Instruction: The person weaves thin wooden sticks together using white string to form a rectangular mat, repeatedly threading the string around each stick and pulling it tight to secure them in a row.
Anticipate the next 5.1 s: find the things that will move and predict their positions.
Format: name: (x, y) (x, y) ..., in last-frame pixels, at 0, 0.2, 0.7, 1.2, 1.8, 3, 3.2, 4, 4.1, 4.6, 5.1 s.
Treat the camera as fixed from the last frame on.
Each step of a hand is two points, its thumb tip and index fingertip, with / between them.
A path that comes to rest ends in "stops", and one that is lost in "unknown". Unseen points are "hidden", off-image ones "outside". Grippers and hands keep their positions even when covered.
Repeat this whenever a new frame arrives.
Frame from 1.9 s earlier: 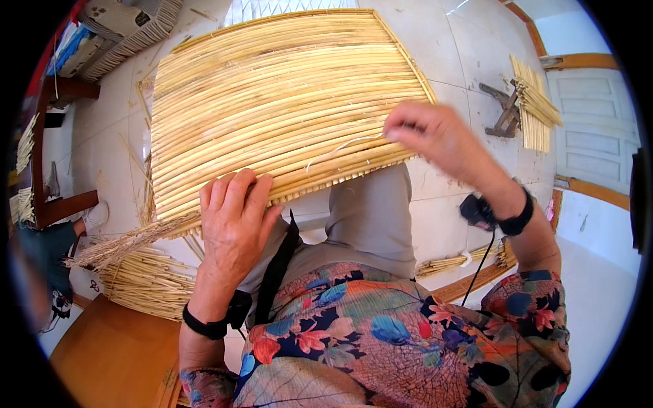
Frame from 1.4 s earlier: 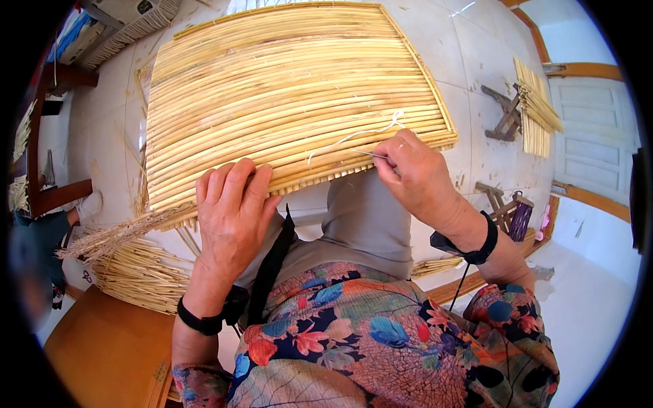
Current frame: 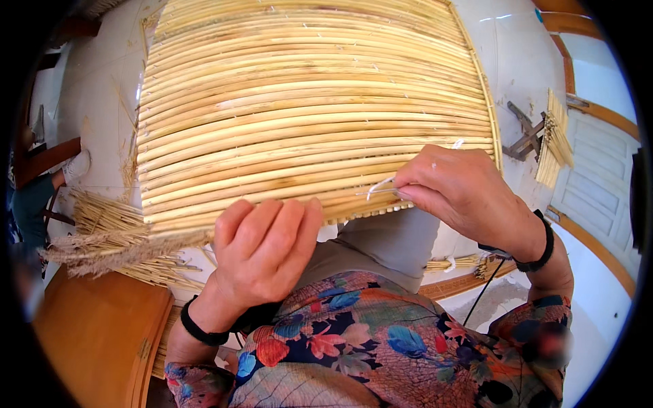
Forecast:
woven stick mat: (311, 97) (305, 111) (290, 125) (280, 126) (272, 128) (271, 111) (243, 121) (273, 191) (277, 184) (290, 162) (293, 177)
white string: (384, 184) (383, 190) (378, 195) (396, 183) (387, 181) (378, 196) (385, 200) (377, 175) (374, 180) (380, 186) (384, 193)
metal sewing needle: (384, 191) (386, 201) (367, 212) (353, 223) (349, 222) (373, 198) (379, 202) (391, 228) (388, 250) (359, 263) (354, 274)
left hand: (300, 232)/(310, 206) (294, 235)/(307, 218) (278, 245)/(286, 232) (272, 249)/(276, 231) (269, 252)/(274, 232) (288, 235)/(298, 206) (274, 239)/(284, 211) (288, 265)/(303, 247) (290, 277)/(307, 261) (290, 288)/(301, 275) (286, 290)/(297, 281)
right hand: (405, 197)/(404, 187) (406, 203)/(403, 192) (395, 217)/(378, 202) (406, 229)/(377, 212) (412, 241)/(375, 218) (431, 197)/(422, 191) (453, 195)/(432, 186) (454, 210)/(418, 214) (455, 236)/(436, 237) (415, 276)/(401, 259) (393, 300)/(376, 273)

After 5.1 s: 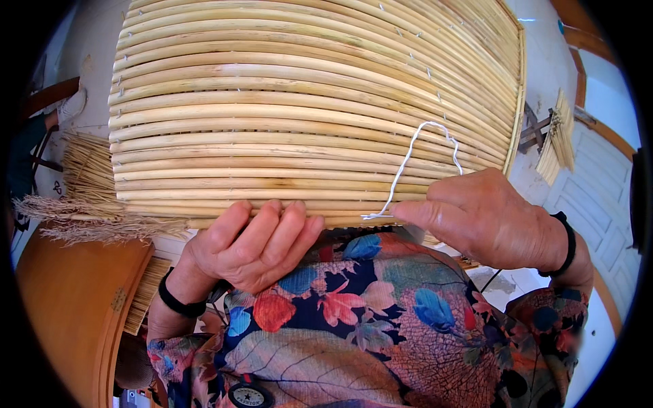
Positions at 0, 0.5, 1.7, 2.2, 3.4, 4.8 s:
woven stick mat: (316, 102) (318, 101) (308, 87) (293, 109) (279, 89) (295, 63)
white string: (418, 131) (422, 134) (453, 112) (441, 141) (431, 117) (431, 86)
metal sewing needle: (377, 215) (381, 218) (432, 184) (422, 208) hidden (411, 167)
left hand: (291, 231)/(308, 221) (295, 229)/(313, 221) (313, 207)/(337, 181) (312, 232)/(332, 209) (317, 214)/(340, 194) (341, 195)/(342, 164)
right hand: (416, 248)/(402, 215) (423, 249)/(422, 223) (499, 185)/(472, 175) (477, 207)/(472, 202) (438, 202)/(435, 192) (444, 174)/(443, 162)

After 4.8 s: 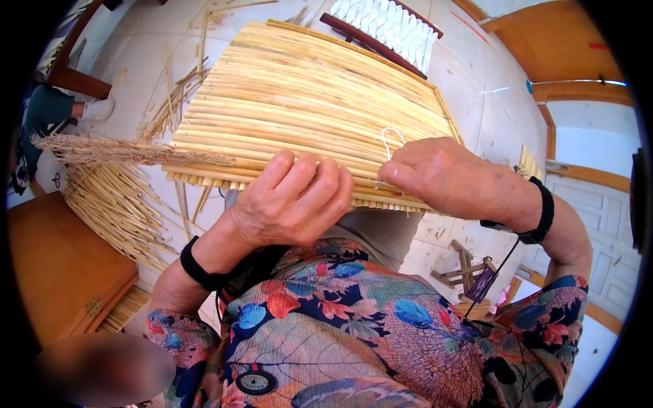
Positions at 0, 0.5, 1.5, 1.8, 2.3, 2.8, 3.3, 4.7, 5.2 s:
woven stick mat: (316, 112) (318, 105) (467, 89) (460, 95) (460, 104) (446, 87) (449, 96) (435, 61) (447, 36)
white string: (388, 131) (388, 126) hidden hidden hidden hidden hidden (489, 67) (419, 150)
metal sewing needle: (379, 183) (391, 148) (421, 50) (403, 50) hidden hidden hidden hidden hidden
left hand: (333, 196)/(336, 172) (331, 191)/(335, 169) (420, 16)/outside (398, 22)/(372, 10) (417, 26)/(371, 15) (404, 12)/(355, 12) (402, 28)/(357, 24) outside (420, 50)/(403, 25)
right hand: (402, 186)/(399, 177) (366, 188)/(361, 173) (486, 119)/(495, 106) (459, 94)/(470, 74) (438, 85)/(444, 73) (444, 108)/(453, 92) (423, 100)/(436, 91) (523, 113)/(510, 113) (435, 79)/(437, 73)

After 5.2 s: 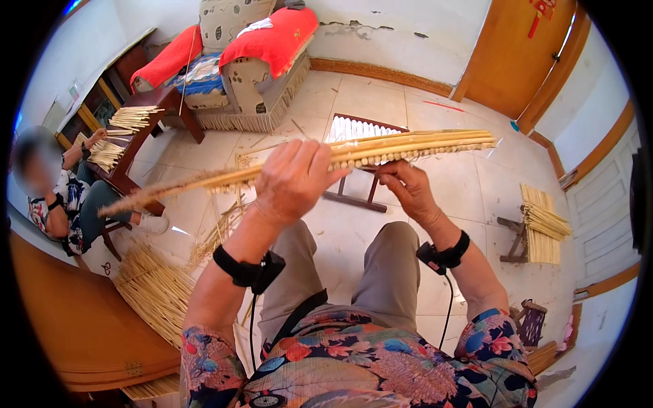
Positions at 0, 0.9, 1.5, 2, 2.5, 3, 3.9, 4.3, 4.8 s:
woven stick mat: (352, 153) (362, 215) (354, 223) (358, 216) (372, 214) (366, 216) (367, 205) (387, 138) (345, 118)
white string: (377, 229) (398, 271) (396, 281) (389, 264) (384, 248) (378, 255) (412, 244) (385, 186) (321, 164)
left hand: (343, 168)/(324, 161) (359, 240)/(351, 226) (349, 277)/(343, 256) (361, 245)/(355, 227) (362, 242)/(361, 225) (364, 245)/(363, 228) (328, 216)/(347, 193) (310, 163)/(309, 133) (253, 158)/(246, 131)
right hand: (378, 178)/(379, 173) (464, 284)/(458, 282) (354, 299)/(351, 285) (391, 277)/(389, 276) (360, 275)/(360, 286) (357, 281)/(357, 290) (431, 269)/(429, 266) (444, 250)/(442, 248) (442, 236)/(440, 231)

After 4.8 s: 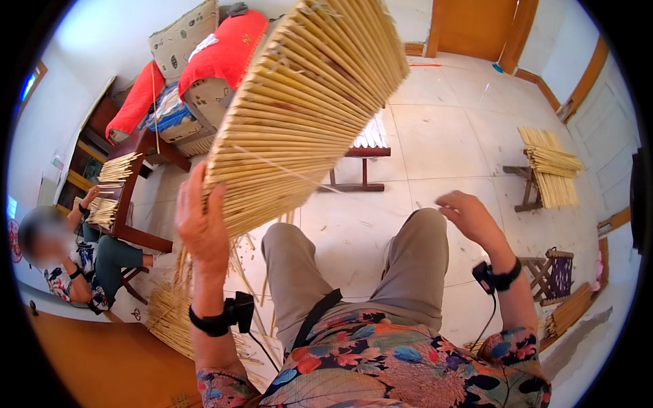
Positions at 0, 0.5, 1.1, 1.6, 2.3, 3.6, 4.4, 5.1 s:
woven stick mat: (296, 117) (244, 114) (270, 114) (341, 146) (359, 225) stops
white string: (286, 170) (190, 219) (248, 211) (309, 203) hidden hidden hidden hidden
folding stool with white woven seat: (362, 138) (345, 130) (351, 150) (337, 163) stops
left hand: (217, 185)/(202, 162) (162, 237)/(146, 217) (176, 230)/(160, 206) (248, 198)/(243, 168) (325, 263)/(333, 247) (418, 330)/(444, 323) (408, 331)/(420, 321) (401, 330)/(406, 328)
right hand: (442, 208)/(439, 203) (339, 157)/(341, 164) (355, 179)/(353, 182) (365, 198)/(359, 208) (337, 207)/(324, 204) outside outside (304, 395)/(294, 390)

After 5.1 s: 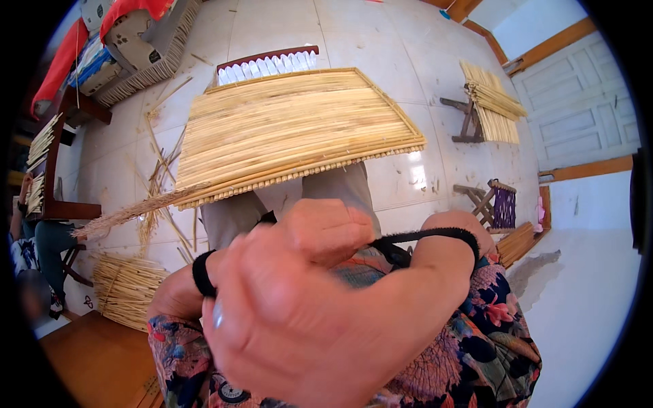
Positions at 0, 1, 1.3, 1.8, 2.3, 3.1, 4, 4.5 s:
left hand: (357, 245)/(363, 240) (421, 185)/(434, 175) (401, 186)/(413, 180) (389, 181)/(397, 176) (395, 189)/(404, 184) (386, 158)/(395, 157) (376, 252)/(390, 250) (388, 253)/(399, 247)
right hand: (261, 345)/(248, 340) (411, 63)/(396, 43) (346, 31)/(344, 14) (350, 12)/outside (352, 5)/outside (333, 0)/outside (223, 342)/(191, 337) (213, 331)/(190, 323)

